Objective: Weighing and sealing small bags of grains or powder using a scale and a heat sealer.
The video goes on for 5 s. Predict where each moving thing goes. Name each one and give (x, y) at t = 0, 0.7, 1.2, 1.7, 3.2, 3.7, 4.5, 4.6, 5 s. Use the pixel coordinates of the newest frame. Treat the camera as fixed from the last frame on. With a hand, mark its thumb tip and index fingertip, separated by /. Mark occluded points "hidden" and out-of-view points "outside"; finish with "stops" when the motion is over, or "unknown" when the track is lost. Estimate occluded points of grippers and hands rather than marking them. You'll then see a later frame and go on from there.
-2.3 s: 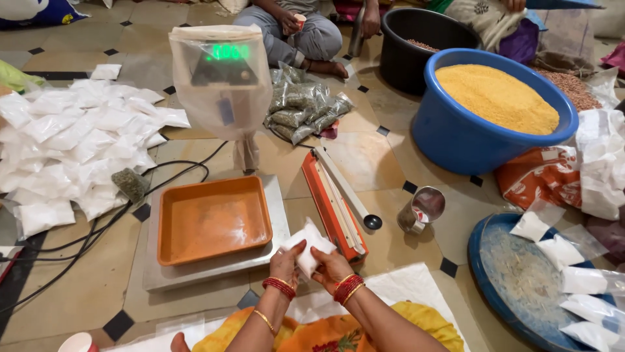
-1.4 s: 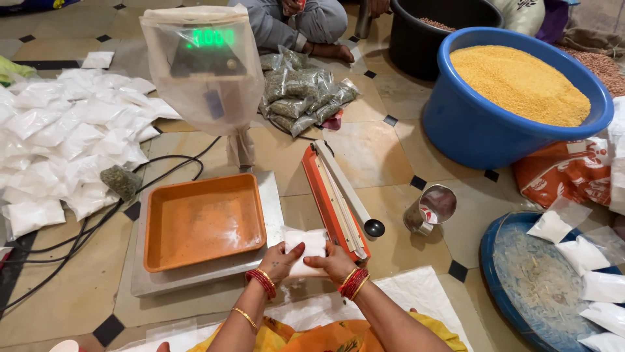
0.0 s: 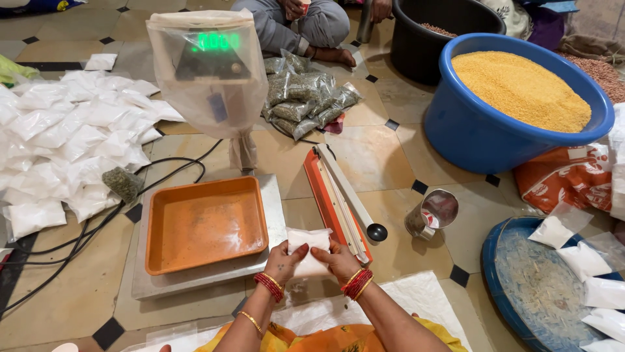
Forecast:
left hand: (307, 246)/(305, 247) (305, 243)/(305, 243) (303, 241)/(303, 240) (304, 239)/(303, 237) (310, 245)/(307, 245) (309, 242)/(309, 246) (312, 246)/(307, 251) (311, 244)/(308, 248) (315, 253)/(312, 262)

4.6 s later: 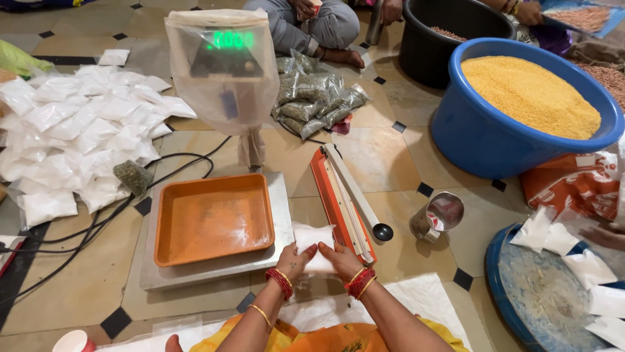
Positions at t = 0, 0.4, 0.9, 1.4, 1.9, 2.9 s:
sealed white powder packet: (314, 247) (315, 257) (315, 298) (181, 140) hidden hidden
left hand: (316, 246)/(313, 249) (320, 255)/(317, 264) (321, 307)/(324, 310) (170, 169)/(198, 178) outside outside
right hand: (322, 244)/(316, 246) (324, 244)/(318, 247) (320, 283)/(313, 281) (340, 267)/(334, 274) (330, 276)/(329, 276) (340, 310)/(345, 292)

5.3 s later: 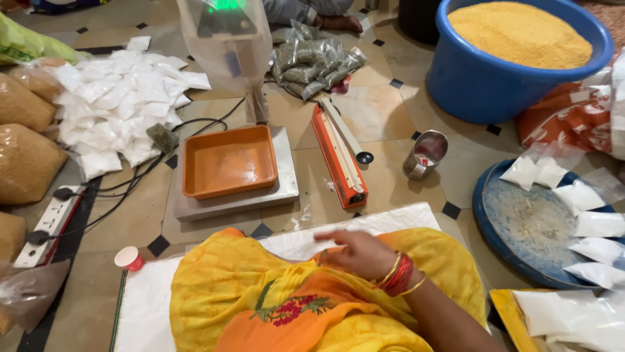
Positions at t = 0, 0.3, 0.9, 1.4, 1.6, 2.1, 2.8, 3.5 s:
right hand: (327, 260)/(319, 239) (327, 225)/(328, 210) (302, 272)/(301, 256) (309, 279)/(305, 261) (311, 276)/(307, 260) (310, 277)/(308, 261) (309, 277)/(309, 258) (515, 192)/(514, 187)

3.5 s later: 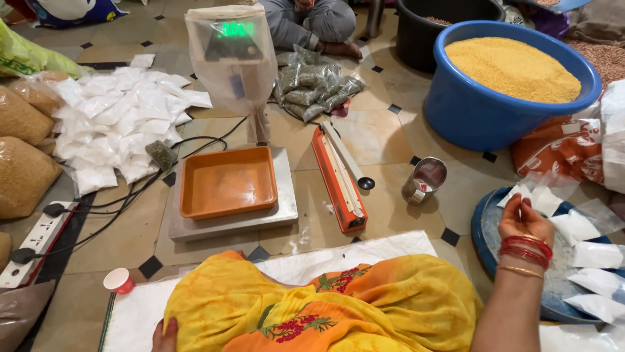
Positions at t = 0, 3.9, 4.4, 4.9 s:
open clear bag of white powder: (597, 308) (418, 185) (250, 177) (263, 182)
right hand: (529, 202)/(527, 197) (439, 179)/(441, 174) (255, 167)/(259, 167) (322, 110)/(338, 92)

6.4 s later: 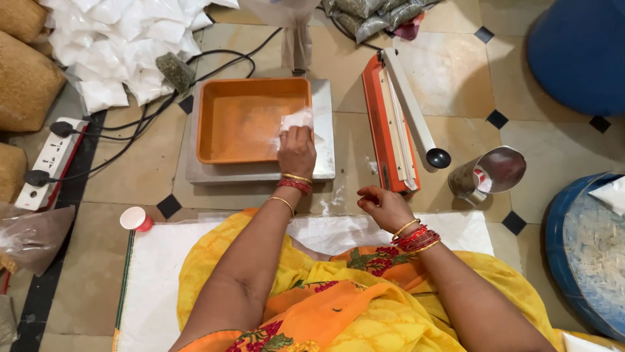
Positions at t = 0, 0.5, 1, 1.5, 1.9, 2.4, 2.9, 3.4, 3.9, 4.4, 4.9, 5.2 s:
open clear bag of white powder: (296, 123) (303, 115) (300, 117) (314, 116) (320, 116) (319, 117) (310, 125) (309, 118) (309, 134) stops
steel mug: (488, 174) (488, 174) (488, 174) (488, 174) (487, 173) (486, 176) (506, 175) (459, 150) (352, 109) (335, 100) (347, 116) (352, 156)
small red paper cup: (482, 180) (482, 180) (482, 180) (482, 180) (481, 179) (476, 172) (470, 163) (460, 148) (376, 128) (305, 112) (325, 109) (357, 153)
left hand: (310, 137)/(308, 131) (299, 122)/(296, 123) (310, 132)/(297, 107) (332, 133)/(327, 126) (333, 128)/(328, 120) (330, 128)/(324, 119) (322, 140)/(316, 132) (284, 127)/(277, 123) (284, 131)/(289, 120) (280, 125)/(307, 125) (290, 127)/(290, 118) (339, 162)/(325, 131)
right hand: (360, 203)/(361, 194) (360, 205)/(361, 196) (413, 177)/(415, 165) (492, 202)/(510, 223) (467, 189)/(474, 198) (499, 175)/(499, 179) (549, 179)/(532, 184) (498, 150)/(500, 150) (348, 126)/(367, 123) (324, 126)/(338, 125) (357, 128)/(368, 124) (377, 164)/(383, 163)

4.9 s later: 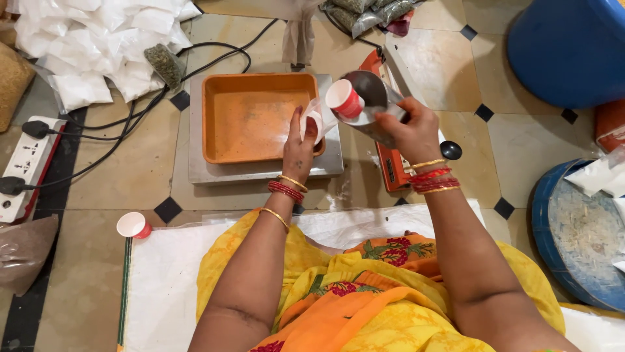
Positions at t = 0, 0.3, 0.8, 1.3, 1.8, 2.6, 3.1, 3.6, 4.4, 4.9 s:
steel mug: (371, 106) (377, 146) (371, 175) (369, 188) (370, 190) (447, 204) (466, 155) (467, 164) stops
small red paper cup: (345, 99) (378, 143) (377, 161) (376, 177) (375, 191) (382, 166) (393, 173) (407, 193) (484, 155) (475, 169)
left hand: (308, 118)/(301, 109) (364, 153)/(351, 121) (366, 185)/(376, 175) (365, 194)/(368, 188) (364, 199)/(364, 187) (381, 189)/(367, 174) (390, 191)/(382, 164) (401, 211)/(401, 178) (388, 204)/(385, 161) (386, 205)/(384, 162)
right hand: (378, 118)/(387, 114) (398, 154)/(402, 153) (380, 191)/(383, 185) (379, 202)/(385, 201) (385, 199)/(389, 198) (486, 192)/(482, 196) (488, 168)/(486, 169) (425, 225)/(411, 191) (474, 160)/(490, 154) (470, 158)/(477, 162)

